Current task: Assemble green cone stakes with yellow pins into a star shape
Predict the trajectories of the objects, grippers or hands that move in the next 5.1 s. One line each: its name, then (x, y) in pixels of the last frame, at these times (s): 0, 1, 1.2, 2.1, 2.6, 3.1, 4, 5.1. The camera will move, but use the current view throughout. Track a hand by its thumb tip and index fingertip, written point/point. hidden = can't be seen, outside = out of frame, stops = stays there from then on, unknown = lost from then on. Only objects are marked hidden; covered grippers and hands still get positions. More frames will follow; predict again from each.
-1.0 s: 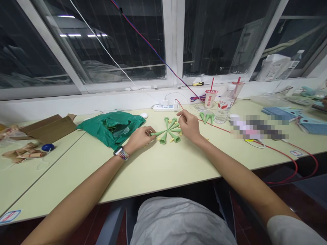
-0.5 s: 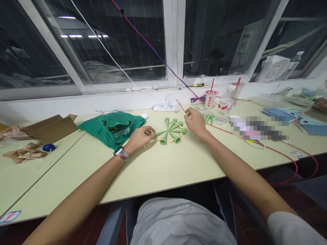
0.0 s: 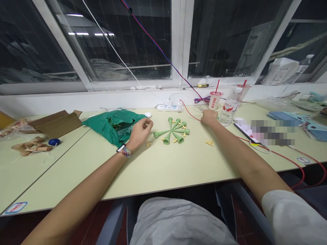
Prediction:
green cone stake: hidden (140, 121) (141, 121) (158, 126) (160, 128) (161, 128) (161, 129) (162, 131)
small yellow pin: (149, 144) (149, 144) (151, 141) (161, 125) (162, 127) (163, 126) (163, 126) (166, 127)
left hand: (153, 123)/(153, 125) (138, 113)/(140, 113) (137, 115)/(138, 115) (155, 121)/(155, 118) (159, 126)/(154, 123) (159, 127)/(157, 121) (160, 127)/(156, 123) (162, 128)/(159, 122)
right hand: (204, 118)/(205, 114) (152, 141)/(152, 142) (151, 148)/(150, 148) (162, 126)/(161, 123) (165, 127)/(164, 124) (165, 125)/(163, 123) (164, 126)/(165, 125) (176, 124)/(176, 126)

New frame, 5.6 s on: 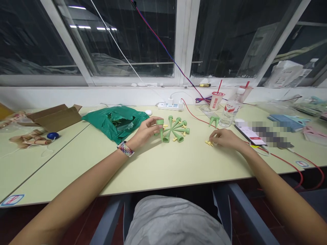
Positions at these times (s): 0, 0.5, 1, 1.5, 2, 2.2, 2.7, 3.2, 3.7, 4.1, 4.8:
small yellow pin: (208, 143) (207, 133) (169, 122) (166, 126) (167, 128) (168, 127) (168, 130) (169, 130) (168, 131) (167, 130) hidden
right hand: (211, 141)/(211, 141) (207, 132)/(207, 132) (169, 123)/(168, 122) (167, 125)/(167, 127) (168, 123)/(170, 132) (168, 125)/(171, 127) (169, 128)/(173, 133) (169, 125)/(174, 133) (168, 130)/(172, 135) (166, 128)/(172, 135) (168, 125)/(172, 132)

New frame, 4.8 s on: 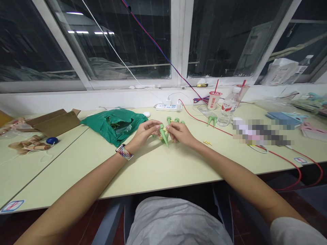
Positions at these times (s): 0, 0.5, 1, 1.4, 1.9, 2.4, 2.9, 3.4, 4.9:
green cone stake: (164, 134) (156, 123) (158, 128) stops
green cone stake: (209, 120) (209, 120) (209, 120) (209, 120) (209, 120) (196, 120) (181, 119) (164, 118) (135, 120)
left hand: (161, 126)/(163, 124) (152, 120)/(150, 121) (154, 124)/(152, 125) (155, 125)/(154, 127) (154, 124)/(154, 129) (150, 123)/(150, 125) (145, 120)/(147, 121) (149, 115)/(152, 115) (134, 112)/(139, 110)
right hand: (166, 126)/(170, 133) (180, 113)/(179, 121) (179, 114)/(178, 122) (178, 114)/(177, 122) (178, 114)/(177, 122) (200, 117)/(200, 116) (209, 121)/(209, 120) (167, 122)/(163, 113) (152, 151)/(148, 154)

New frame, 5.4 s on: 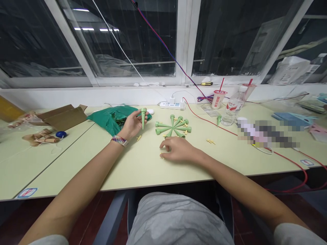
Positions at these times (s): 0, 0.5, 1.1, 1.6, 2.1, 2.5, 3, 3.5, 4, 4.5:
green cone stake: (143, 117) (154, 120) (166, 128) (167, 129) (168, 129) (168, 128) (170, 129) (167, 128) (165, 128) (164, 128)
small yellow pin: hidden (165, 140) (167, 125) (169, 125) (170, 126) (171, 125) (172, 126) (171, 124) (169, 125) hidden
left hand: (142, 111)/(145, 111) (154, 115)/(154, 114) (165, 125)/(167, 120) (166, 127)/(167, 120) (168, 127)/(168, 122) (169, 126)/(167, 120) (171, 130)/(168, 123) (168, 124)/(167, 119) (170, 127)/(167, 119) (169, 127)/(167, 120)
right hand: (162, 155)/(162, 150) (165, 142)/(166, 140) (171, 126)/(170, 127) (172, 127)/(170, 128) (170, 127)/(171, 128) (171, 126)/(171, 126) (171, 127)/(172, 128) (184, 126)/(182, 127) (207, 138)/(203, 138) (171, 123)/(172, 123)

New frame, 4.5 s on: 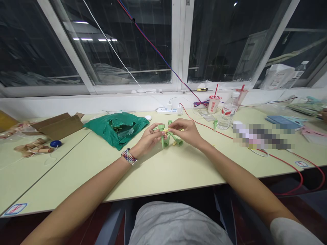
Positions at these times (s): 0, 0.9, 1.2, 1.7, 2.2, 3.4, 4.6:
right hand: (168, 129)/(169, 129) (171, 133)/(170, 133) (171, 132)/(172, 136) (172, 133)/(175, 139) (172, 134)/(176, 140) (171, 134)/(173, 138) (172, 130)/(175, 136)

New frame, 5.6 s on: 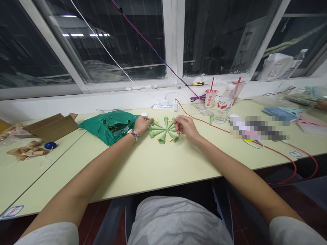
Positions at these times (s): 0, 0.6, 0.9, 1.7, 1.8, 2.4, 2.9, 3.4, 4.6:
green cone stake: (212, 119) (212, 119) (212, 119) (212, 119) (209, 119) (182, 121) (152, 122) (127, 122) (147, 143)
left hand: (154, 120)/(151, 123) (155, 121)/(153, 124) (155, 121)/(154, 124) (154, 121)/(152, 125) (154, 121)/(152, 125) (146, 117)/(144, 117) (152, 113)/(153, 115) (126, 113)/(130, 116) (151, 129)/(154, 132)
right hand: (174, 119)/(175, 124) (174, 120)/(175, 124) (174, 119)/(175, 124) (188, 118)/(187, 117) (196, 117)/(196, 115) (208, 120)/(206, 119) (158, 123)/(154, 122) (137, 146)/(133, 147) (156, 136)/(154, 137)

